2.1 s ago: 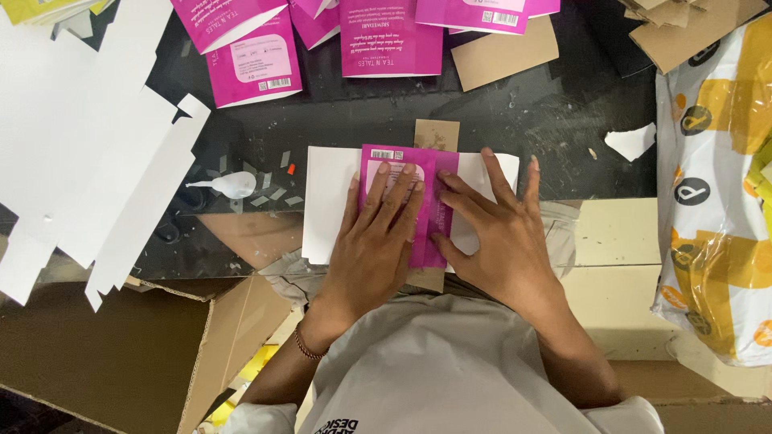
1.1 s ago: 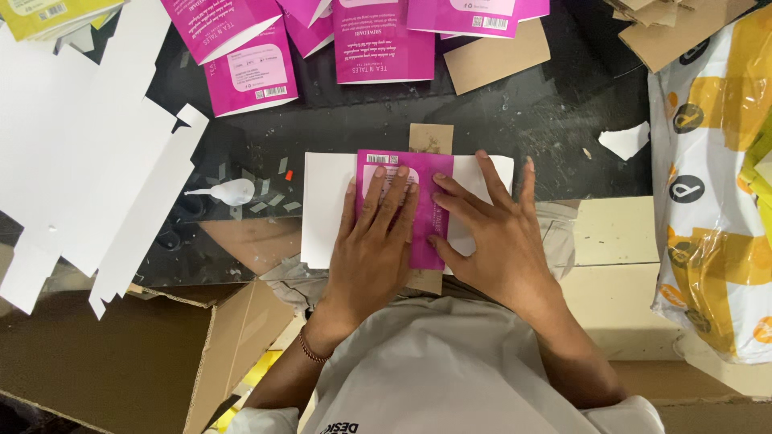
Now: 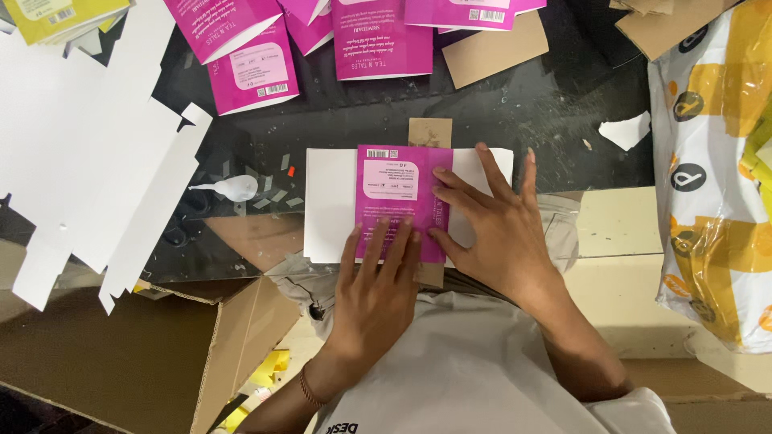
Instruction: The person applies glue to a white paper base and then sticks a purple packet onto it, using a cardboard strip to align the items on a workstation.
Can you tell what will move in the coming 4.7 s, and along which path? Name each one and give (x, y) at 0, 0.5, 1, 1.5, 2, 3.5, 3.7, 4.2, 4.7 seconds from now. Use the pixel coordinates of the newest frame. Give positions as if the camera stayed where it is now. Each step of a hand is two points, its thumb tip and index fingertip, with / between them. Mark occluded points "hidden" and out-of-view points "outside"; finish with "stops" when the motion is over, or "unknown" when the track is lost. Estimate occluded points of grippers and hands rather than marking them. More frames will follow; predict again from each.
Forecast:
brown cardboard strip: (429, 133) (429, 133) (429, 133) (429, 133) (399, 108) (453, 209) (454, 171) (385, 194) (397, 204)
left hand: (415, 267)/(418, 236) (415, 275)/(420, 241) (413, 201)/(418, 174) (384, 171)/(380, 136) (374, 170)/(348, 148) outside outside (391, 194)/(387, 174) (396, 196)/(389, 183)
right hand: (432, 229)/(433, 191) (433, 231)/(433, 190) (433, 228)/(433, 186) (436, 233)/(431, 193) (464, 237)/(476, 217) (497, 278)/(503, 275) (473, 255)/(479, 229) (471, 231)/(472, 208) (468, 215)/(505, 144)

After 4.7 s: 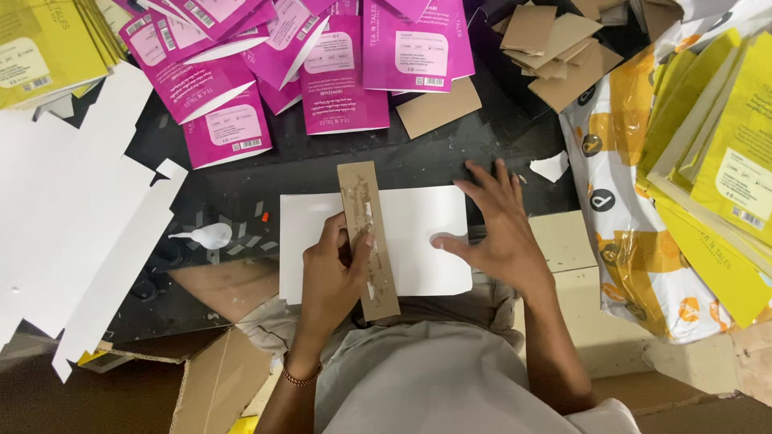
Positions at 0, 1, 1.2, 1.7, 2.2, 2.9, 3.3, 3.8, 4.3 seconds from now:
brown cardboard strip: (368, 240) (375, 239) (381, 244) (396, 242) (409, 243) (407, 239) stops
purple packet sheet with white inside: (392, 244) (396, 241) (406, 241) (366, 243) (368, 241) (365, 238) (366, 236) (366, 241) (365, 245)
left hand: (367, 232)/(359, 221) (372, 233)/(349, 194) (378, 238)/(359, 195) (396, 234)/(377, 198) (399, 243)/(396, 201) (397, 236)/(396, 196) (397, 232)/(398, 193) (410, 240)/(408, 218) (414, 280)/(408, 238)
right hand: (432, 245)/(456, 183) (433, 251)/(446, 187) (402, 246)/(427, 185) (437, 254)/(425, 208) (421, 251)/(417, 206) (423, 250)/(417, 206) (422, 249)/(416, 207) (426, 257)/(416, 209) (427, 261)/(414, 213)

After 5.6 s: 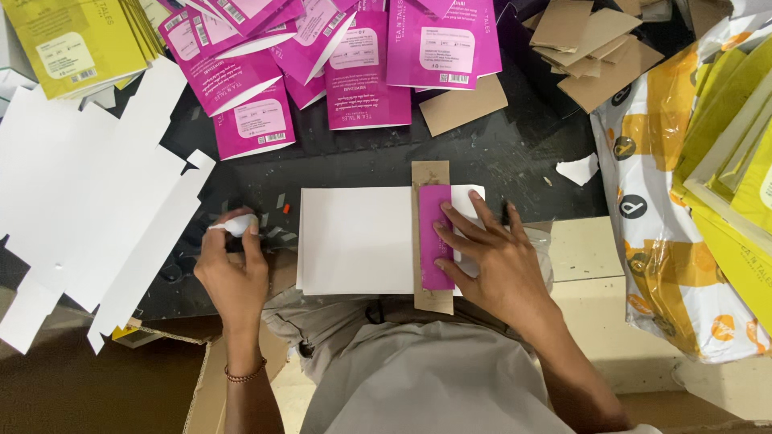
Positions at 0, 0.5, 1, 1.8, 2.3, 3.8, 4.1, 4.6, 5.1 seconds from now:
small white glue bottle: (239, 224) (284, 228) (351, 225) (349, 238) (354, 239) stops
left hand: (257, 223)/(236, 212) (303, 237)/(283, 208) (358, 238)/(347, 206) (356, 244)/(341, 221) (361, 247)/(352, 227) (364, 246)/(350, 228) (363, 246)/(348, 227) (361, 245)/(345, 226) (363, 250)/(349, 231)
right hand: (439, 262)/(432, 234) (440, 266)/(432, 236) (444, 271)/(435, 205) (444, 273)/(433, 204) (429, 289)/(432, 206) (432, 276)/(432, 247) (429, 276)/(434, 256) (433, 277)/(437, 237) (436, 282)/(436, 213)

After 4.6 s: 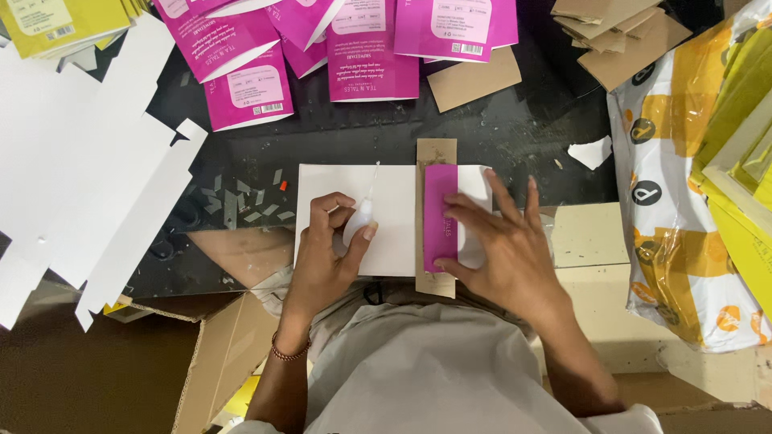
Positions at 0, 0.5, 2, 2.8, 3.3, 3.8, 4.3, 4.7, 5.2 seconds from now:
purple packet sheet with white inside: (386, 221) (387, 219) (384, 216) (386, 213) (395, 211) (403, 221) (400, 219) (400, 219) (392, 218)
small white glue bottle: (358, 223) (358, 224) (370, 254) (366, 242) (368, 229) (370, 210) (374, 192) (375, 180) (351, 168)
left hand: (366, 226)/(350, 206) (368, 231)/(354, 211) (397, 248)/(395, 249) (396, 236)/(392, 236) (398, 222)/(395, 223) (398, 200)/(393, 201) (399, 180)/(394, 181) (401, 167)/(394, 168) (354, 165)/(358, 144)
right hand: (440, 261)/(445, 220) (442, 266)/(445, 195) (448, 260)/(439, 234) (447, 261)/(440, 229) stops

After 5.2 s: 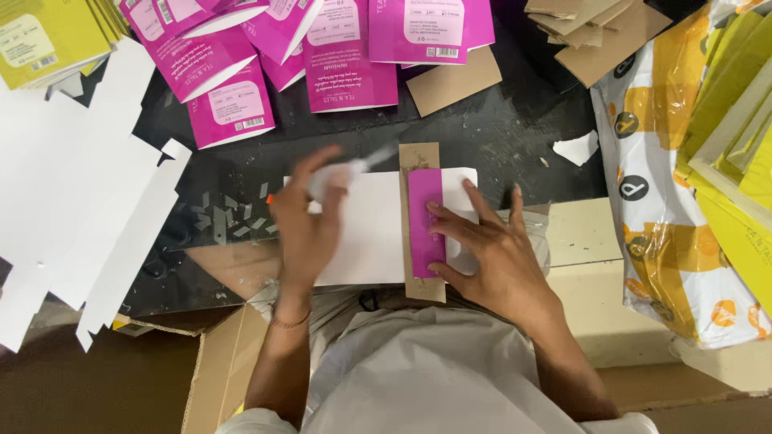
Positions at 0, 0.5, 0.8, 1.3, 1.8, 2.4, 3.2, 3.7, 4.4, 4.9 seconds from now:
purple packet sheet with white inside: (374, 227) (361, 230) (350, 229) (346, 229) (340, 225) (372, 227) (384, 223) stops
small white glue bottle: (330, 180) (218, 209) stops
left hand: (330, 178)/(333, 156) (228, 211)/(214, 198) (204, 230)/(180, 222) (247, 249)/(246, 219) (265, 238)/(256, 216) (367, 246)/(349, 176) (396, 230)/(389, 185) stops
right hand: (435, 268)/(426, 232) (432, 271)/(422, 212) (420, 271)/(413, 214) (415, 271)/(410, 210) (410, 267)/(408, 208) (411, 268)/(408, 203) (417, 255)/(411, 204) stops

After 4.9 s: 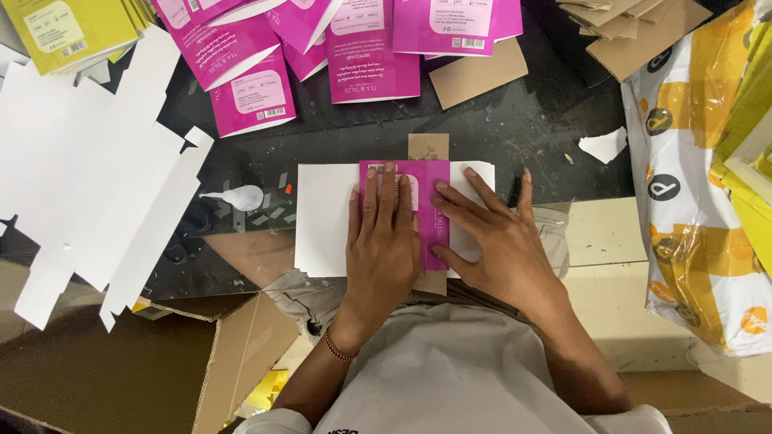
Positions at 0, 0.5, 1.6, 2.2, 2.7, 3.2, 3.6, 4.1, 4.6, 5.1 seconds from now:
left hand: (412, 224)/(408, 178) (413, 217)/(418, 180) (417, 283)/(425, 266) (413, 221)/(421, 187) (411, 191)/(424, 164) (407, 244)/(423, 227) (402, 275)/(423, 260) (400, 278)/(422, 271) (409, 240)/(419, 232) (399, 181)/(405, 150)

